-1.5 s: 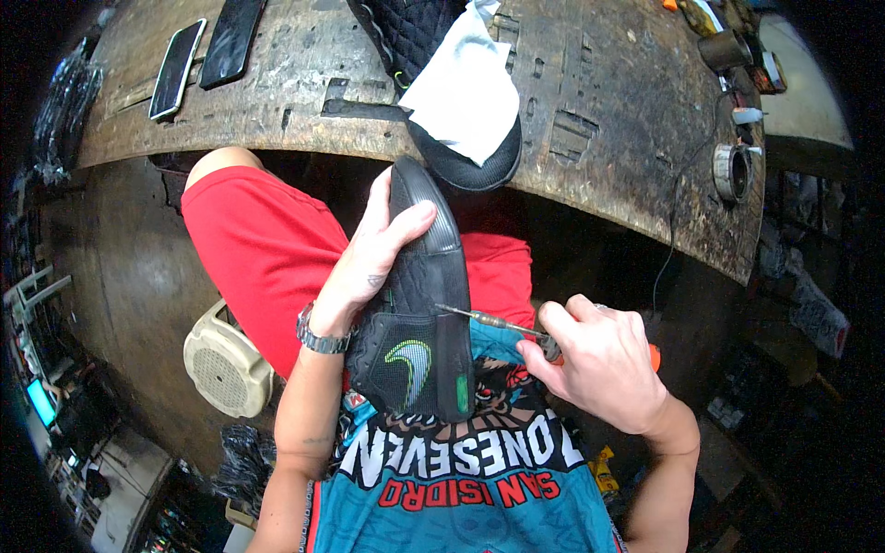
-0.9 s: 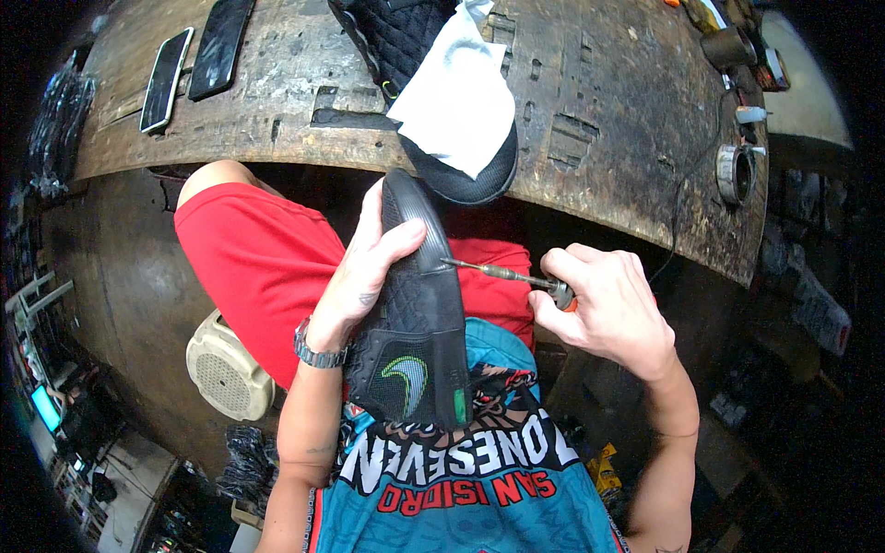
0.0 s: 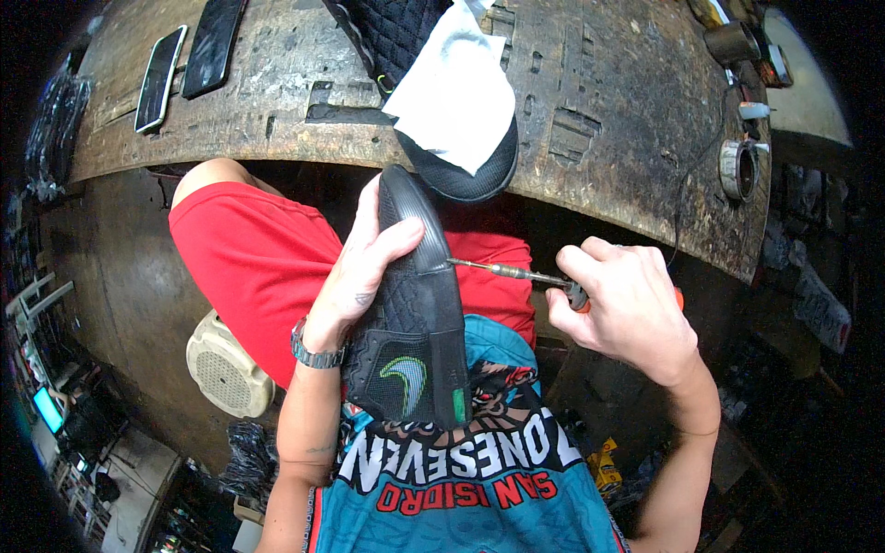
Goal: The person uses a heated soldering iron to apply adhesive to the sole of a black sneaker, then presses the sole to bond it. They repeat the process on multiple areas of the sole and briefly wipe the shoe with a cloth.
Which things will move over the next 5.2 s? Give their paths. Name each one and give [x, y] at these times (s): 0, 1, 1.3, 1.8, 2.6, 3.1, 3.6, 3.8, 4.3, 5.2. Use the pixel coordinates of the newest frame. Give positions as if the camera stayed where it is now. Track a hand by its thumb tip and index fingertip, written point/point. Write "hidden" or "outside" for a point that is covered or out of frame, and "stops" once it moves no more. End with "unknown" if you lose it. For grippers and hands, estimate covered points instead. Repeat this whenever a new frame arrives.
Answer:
orange-handled soldering iron: [577, 294] [572, 282] [567, 276] [558, 280] [557, 281] [570, 281] [569, 280] [567, 276] [569, 277] [572, 281]
right hand: [555, 295]/[576, 278] [553, 283]/[575, 266] [550, 280]/[569, 261] [538, 281]/[559, 266] [540, 283]/[556, 265] [551, 284]/[568, 260] [551, 282]/[565, 259] [549, 279]/[564, 257] [550, 273]/[569, 259] [556, 282]/[573, 262]

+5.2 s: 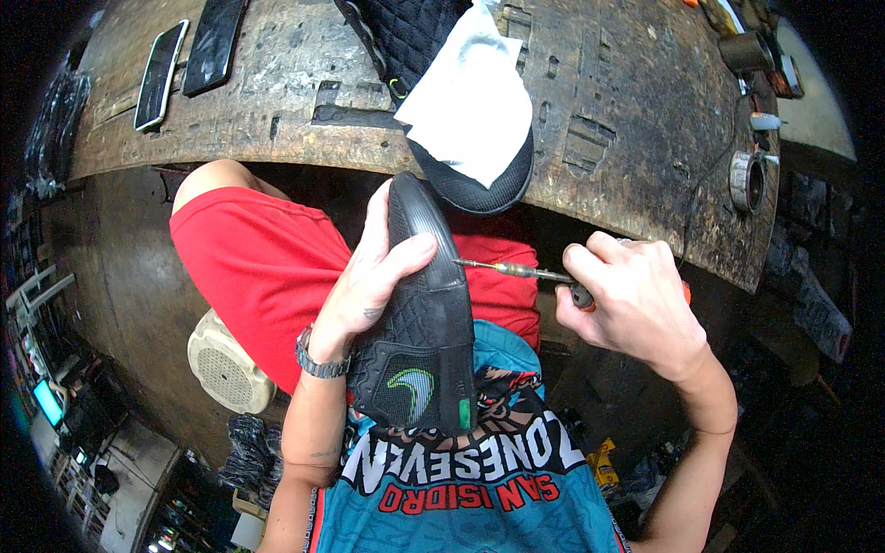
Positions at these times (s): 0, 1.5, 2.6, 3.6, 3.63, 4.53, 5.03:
black sneaker with green swoosh: [419, 314] [422, 316] [426, 319] [402, 344] [408, 344] [456, 341] [395, 307]
orange-handled soldering iron: [581, 293] [566, 279] [541, 245] [571, 386] [570, 399] [581, 429] [594, 376]
left hand: [429, 235]/[406, 178] [428, 237]/[399, 176] [450, 262]/[405, 182] [467, 391]/[310, 249] [470, 392]/[320, 249] [507, 376]/[411, 262] [353, 207]/[337, 165]
right hand: [565, 293]/[583, 274] [546, 277]/[567, 262] [527, 247]/[548, 230] [528, 398]/[543, 308] [528, 407]/[541, 318] [531, 421]/[544, 355] [570, 360]/[570, 312]

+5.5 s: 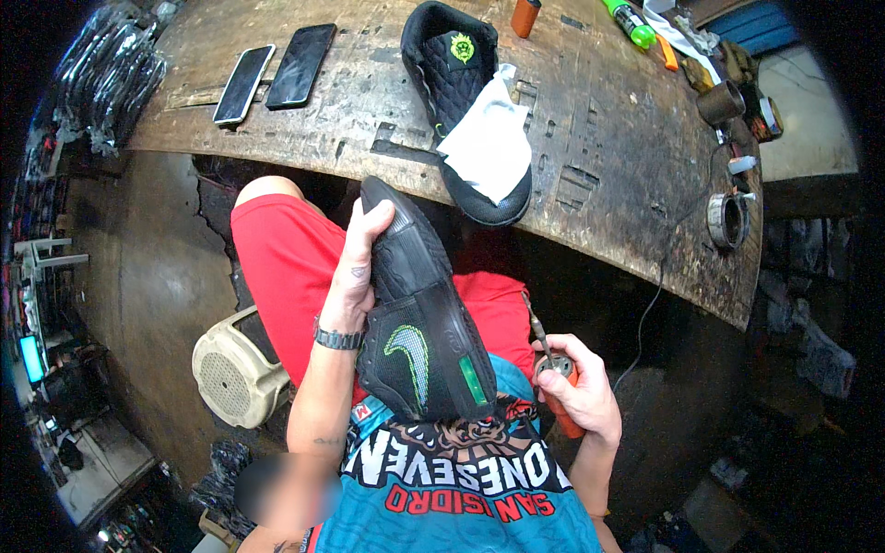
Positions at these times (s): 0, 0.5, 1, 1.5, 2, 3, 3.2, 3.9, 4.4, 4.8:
black sneaker with green swoosh: [418, 307] [415, 303] [420, 290] [429, 284] [431, 287] [440, 323] [440, 323] [428, 330] [431, 326] [433, 323]
orange-handled soldering iron: [556, 371] [546, 389] [536, 382] [537, 358] [573, 334] [582, 111] stops
white cloth: [488, 141] [488, 141] [488, 141] [488, 141] [488, 141] [492, 136] [534, 111] [711, 298] [725, 235] [733, 264]
left hand: [382, 206]/[391, 202] [375, 205]/[386, 195] [388, 210]/[353, 180] [404, 207]/[356, 180] [405, 208]/[352, 184] [451, 241]/[431, 214] [449, 240]/[430, 213] [429, 245]/[418, 212] unknown
right hand: [533, 377]/[538, 349] [520, 395]/[524, 379] [516, 386]/[528, 375] [520, 355]/[531, 349] [545, 348]/[565, 310] [519, 113]/[532, 98] [555, 98]/[551, 105] [717, 262]/[714, 265] [725, 223]/[722, 219] [726, 231]/[726, 232]

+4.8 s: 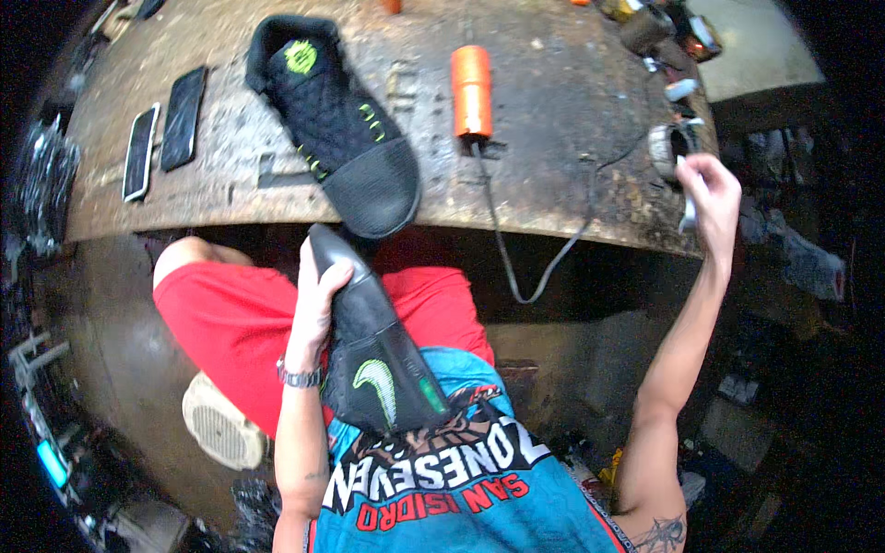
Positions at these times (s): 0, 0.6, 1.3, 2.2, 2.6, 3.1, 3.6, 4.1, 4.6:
white cloth: [687, 207] [441, 379] [448, 375] [442, 368] [441, 365] [437, 347] [431, 334] [430, 342] [418, 345]
right hand: [674, 168]/[675, 168] [416, 352]/[418, 347] [415, 340]/[425, 343] [419, 346]/[425, 343] [417, 342]/[427, 338] [412, 333]/[420, 327] [405, 328]/[416, 323] stops

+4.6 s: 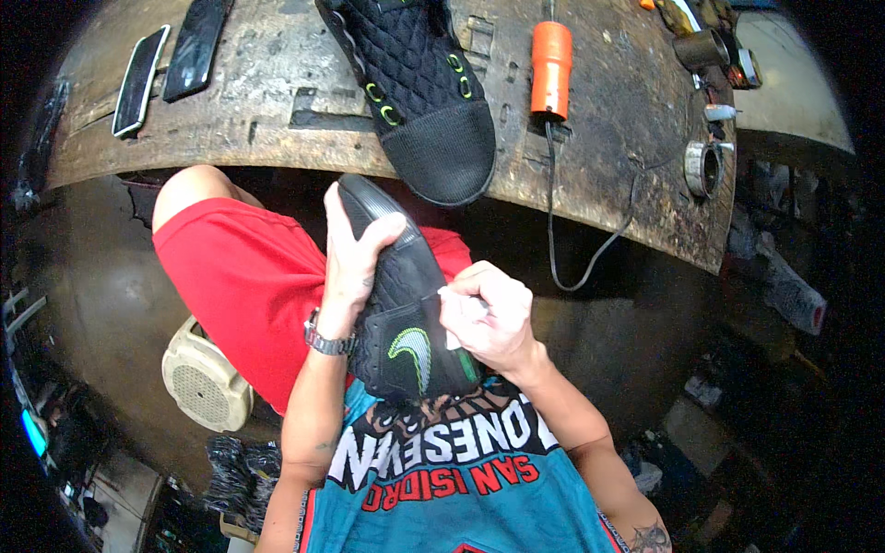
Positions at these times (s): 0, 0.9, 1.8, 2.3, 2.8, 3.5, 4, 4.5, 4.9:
white cloth: [456, 321] [483, 350] [503, 341] [464, 338] [493, 353] [493, 392] [484, 387] [508, 394] [506, 399]
left hand: [396, 218]/[356, 181] [405, 218]/[362, 182] [395, 216]/[365, 185] [393, 214]/[362, 186] [385, 209]/[363, 190] [387, 202]/[370, 186] [396, 204]/[374, 183] stops
right hand: [444, 304]/[460, 303] [457, 328]/[470, 325] [486, 309]/[486, 302] [451, 306]/[459, 307] [469, 336]/[478, 334] [477, 382]/[486, 378] [474, 376]/[489, 378] [490, 383]/[501, 382] [494, 390]/[502, 384]

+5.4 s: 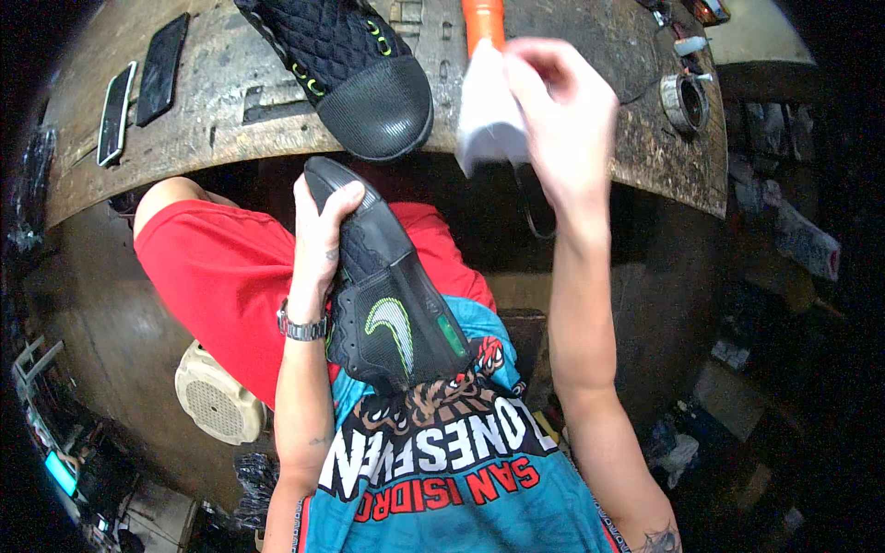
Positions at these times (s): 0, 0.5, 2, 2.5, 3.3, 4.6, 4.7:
black sneaker with green swoosh: [384, 279] [385, 283] [358, 292] [358, 291] [362, 293] [378, 295] [379, 294]
orange-handled soldering iron: [483, 19] [570, 47] [534, 377] [519, 373] [507, 365] [544, 363] [545, 363]
white cloth: [489, 113] [456, 121] stops
left hand: [351, 187]/[330, 171] [348, 185]/[331, 172] [294, 191]/[280, 188] [295, 190]/[285, 190] [294, 193]/[281, 191] [349, 179]/[352, 194] [349, 179]/[352, 195]
right hand: [515, 69]/[517, 60] [573, 40]/[549, 22] [510, 403]/[527, 365] [498, 398]/[513, 360] [487, 391]/[502, 352] [533, 381]/[540, 353] [533, 382]/[540, 355]

